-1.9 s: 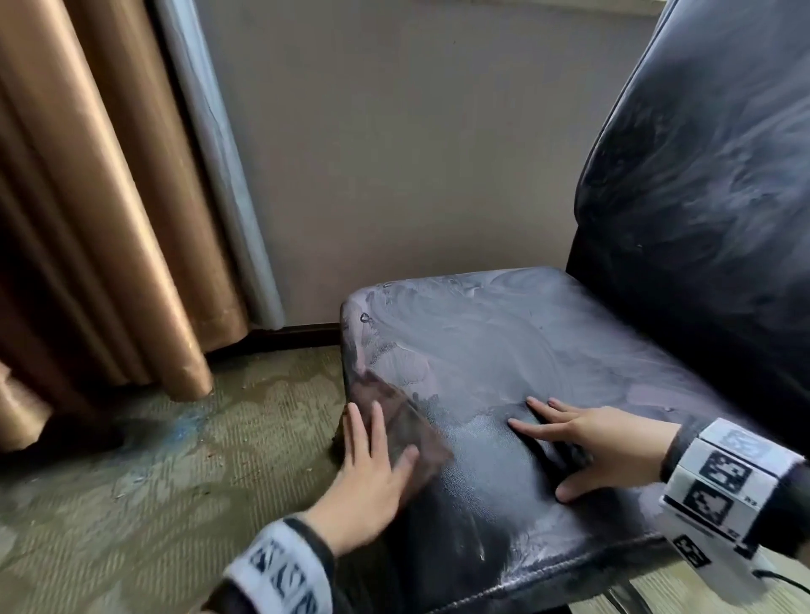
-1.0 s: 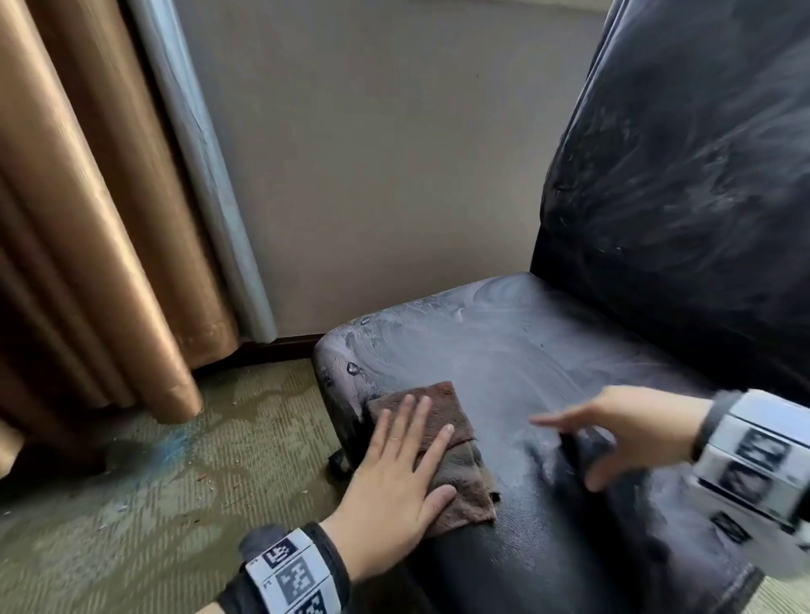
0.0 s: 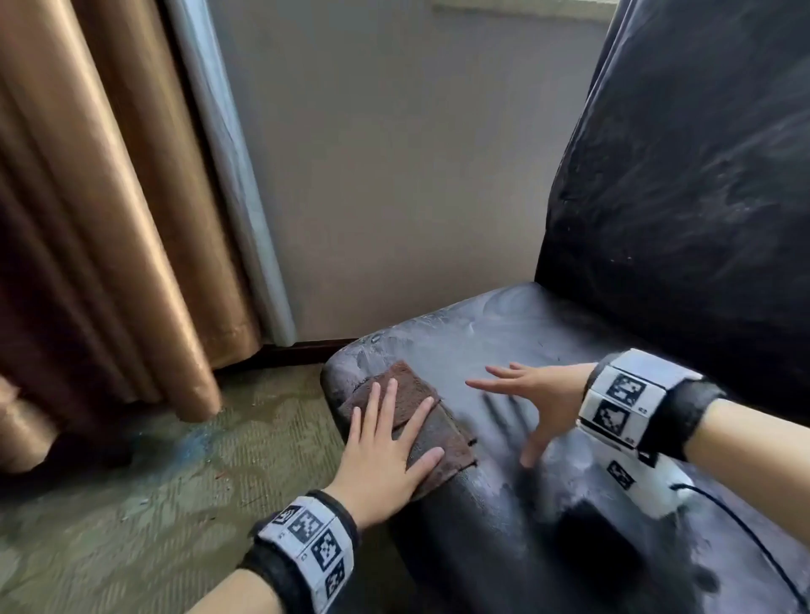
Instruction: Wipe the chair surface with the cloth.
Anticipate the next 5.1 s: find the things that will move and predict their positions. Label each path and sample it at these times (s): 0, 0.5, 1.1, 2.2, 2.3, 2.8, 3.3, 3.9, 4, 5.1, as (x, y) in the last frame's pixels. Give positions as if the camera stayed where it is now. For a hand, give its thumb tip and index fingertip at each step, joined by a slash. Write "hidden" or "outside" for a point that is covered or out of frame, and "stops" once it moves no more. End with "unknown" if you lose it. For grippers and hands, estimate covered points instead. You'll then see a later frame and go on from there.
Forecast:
brown cleaning cloth: (408, 428) (413, 438) (356, 387) (434, 392) (435, 399) (424, 367) (422, 367) (452, 382) (423, 350) (425, 374)
left hand: (440, 455)/(432, 396) (447, 464)/(437, 406) (385, 400)/(373, 365) (465, 417)/(460, 377) (459, 416)/(461, 376) (457, 383)/(446, 345) (458, 389)/(447, 354) (476, 403)/(471, 365) (456, 359)/(439, 331) (445, 388)/(451, 356)
right hand: (523, 466)/(466, 380) (493, 466)/(446, 386) (509, 480)/(450, 402) (608, 507)/(543, 408) (595, 506)/(541, 406) (580, 475)/(535, 393) (545, 466)/(503, 383) stops

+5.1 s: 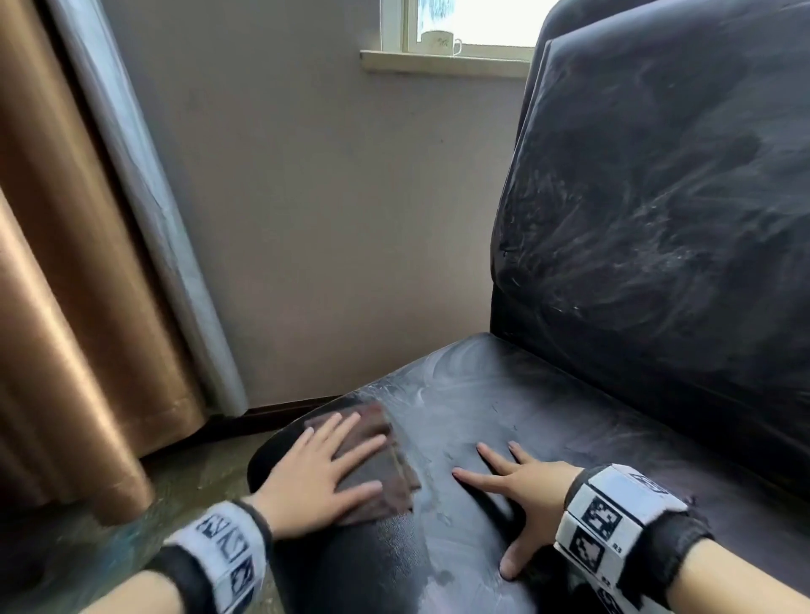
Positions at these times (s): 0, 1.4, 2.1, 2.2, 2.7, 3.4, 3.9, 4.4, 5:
brown cleaning cloth: (361, 465) (411, 487) outside outside outside outside outside outside outside
left hand: (383, 482)/(393, 437) (451, 528)/(447, 457) outside/(606, 613) outside outside outside outside/(457, 503) outside/(456, 500) outside/(451, 497)
right hand: (504, 575)/(448, 467) (563, 579)/(512, 472) (646, 611)/(589, 492) (641, 605)/(588, 492) (624, 613)/(577, 502) outside outside outside outside/(721, 513)

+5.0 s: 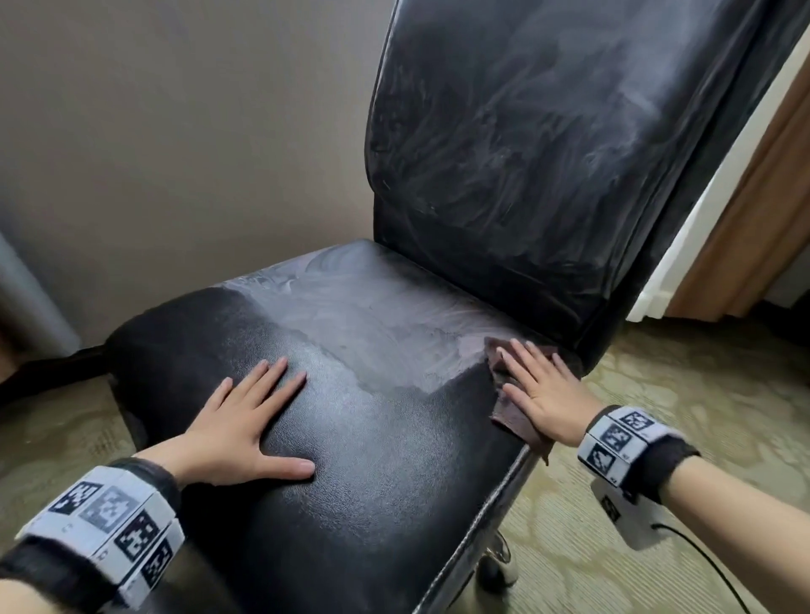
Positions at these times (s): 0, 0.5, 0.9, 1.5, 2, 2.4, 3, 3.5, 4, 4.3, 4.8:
brown cleaning cloth: (526, 390) (531, 393) (538, 392) (473, 414) (439, 404) (400, 405) (430, 365) (399, 371) (374, 388) (356, 358) (331, 353)
left hand: (310, 471)/(303, 359) (306, 473)/(302, 361) (304, 471)/(305, 362) (302, 471)/(312, 367) (302, 472)/(306, 364) (306, 474)/(307, 366) (319, 487)/(317, 382) (250, 407)/(221, 343) (224, 377)/(186, 316) (226, 376)/(186, 316) (244, 356)/(202, 297)
right hand: (513, 386)/(502, 339) (505, 391)/(507, 347) (508, 378)/(522, 340) (459, 422)/(439, 370) (413, 407)/(399, 358) (361, 415)/(366, 359) (401, 373)/(401, 331) (377, 378)/(368, 337) (343, 397)/(346, 350) (305, 358)/(347, 355) (296, 323)/(314, 322)

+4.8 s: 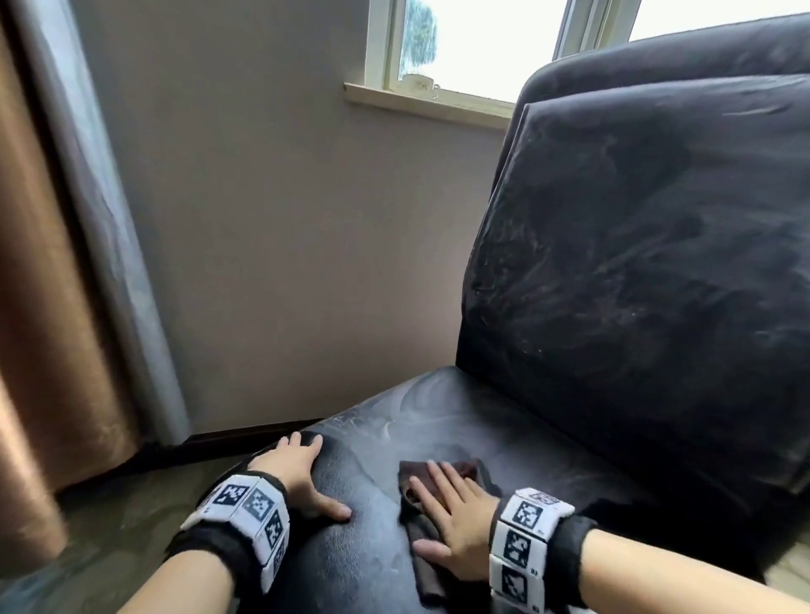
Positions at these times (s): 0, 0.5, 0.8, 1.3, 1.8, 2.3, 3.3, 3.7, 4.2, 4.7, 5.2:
brown cleaning cloth: (440, 525) (411, 469) (409, 472) (387, 463) (376, 451) (357, 446) (427, 398) (432, 407) (460, 443) (432, 382) (438, 387)
left hand: (349, 512)/(315, 428) (347, 508)/(313, 418) (346, 494)/(310, 410) (344, 498)/(310, 415) (343, 506)/(307, 424) (345, 504)/(308, 421) (345, 506)/(311, 418) (413, 470)/(386, 392) (409, 463)/(392, 402) (406, 463)/(392, 391) (406, 463)/(394, 390)
right hand: (411, 489)/(419, 472) (376, 475)/(392, 428) (377, 487)/(380, 434) (361, 474)/(363, 425) (350, 461)/(353, 415) (339, 445)/(336, 408) (416, 402)/(414, 376) (433, 411)/(416, 381) (467, 459)/(442, 416) (425, 393)/(427, 360) (428, 401)/(430, 364)

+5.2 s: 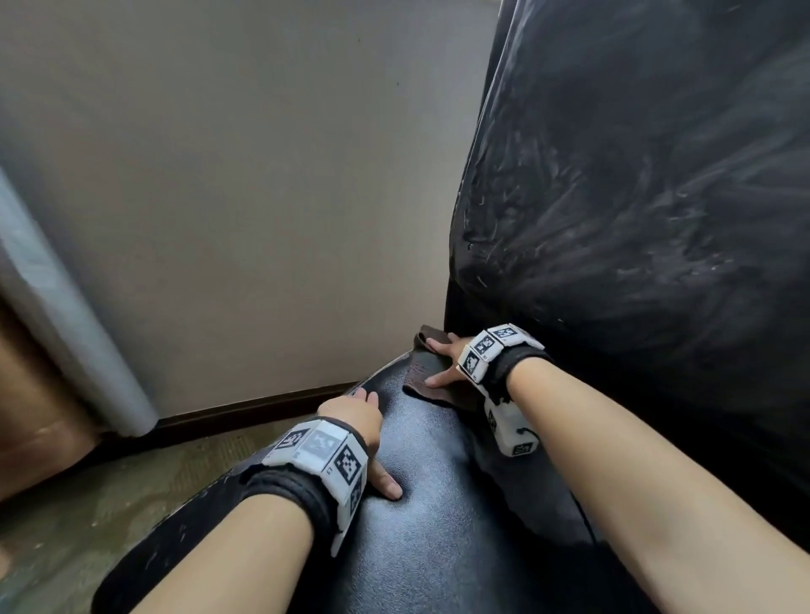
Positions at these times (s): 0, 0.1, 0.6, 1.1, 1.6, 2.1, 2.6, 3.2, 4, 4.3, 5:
brown cleaning cloth: (437, 368) (446, 375) (469, 394) (490, 406) (493, 450) (457, 487) (554, 458) (552, 513) (620, 481) (641, 498) (652, 499)
left hand: (395, 486)/(379, 382) (397, 486)/(376, 380) (393, 492)/(373, 386) (392, 493)/(370, 389) (392, 496)/(367, 392) (392, 498)/(363, 393) (389, 495)/(363, 391) (478, 526)/(473, 420) (471, 528)/(474, 418) (467, 527)/(472, 419) (464, 527)/(464, 416)
right hand: (423, 389)/(425, 338) (435, 399)/(435, 346) (460, 422)/(461, 360) (477, 435)/(481, 368) (483, 491)/(466, 404) (453, 531)/(425, 444) (539, 489)/(530, 412) (538, 556)/(517, 452) (598, 513)/(602, 426) (623, 534)/(613, 436) (629, 524)/(628, 441)

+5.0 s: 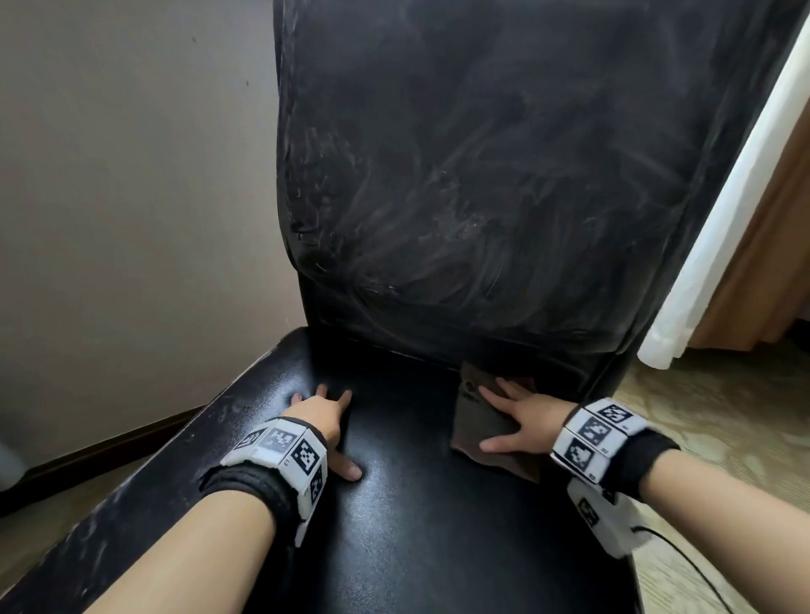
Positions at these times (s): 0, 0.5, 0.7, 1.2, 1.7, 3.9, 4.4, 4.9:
brown cleaning cloth: (495, 419) (518, 434) (511, 422) (494, 414) (344, 442) hidden hidden (286, 95)
black leather swivel chair: (449, 351) (449, 351) (449, 351) (449, 351) (449, 351) (449, 351) (449, 351) (259, 324)
left hand: (349, 479)/(347, 387) (350, 476)/(345, 385) (349, 475)/(347, 383) (352, 476)/(346, 389) (213, 497)/(188, 413) unknown
right hand: (477, 442)/(479, 379) (501, 456)/(498, 389) (494, 450)/(491, 381) (476, 438)/(477, 375) (328, 482)/(316, 408) unknown

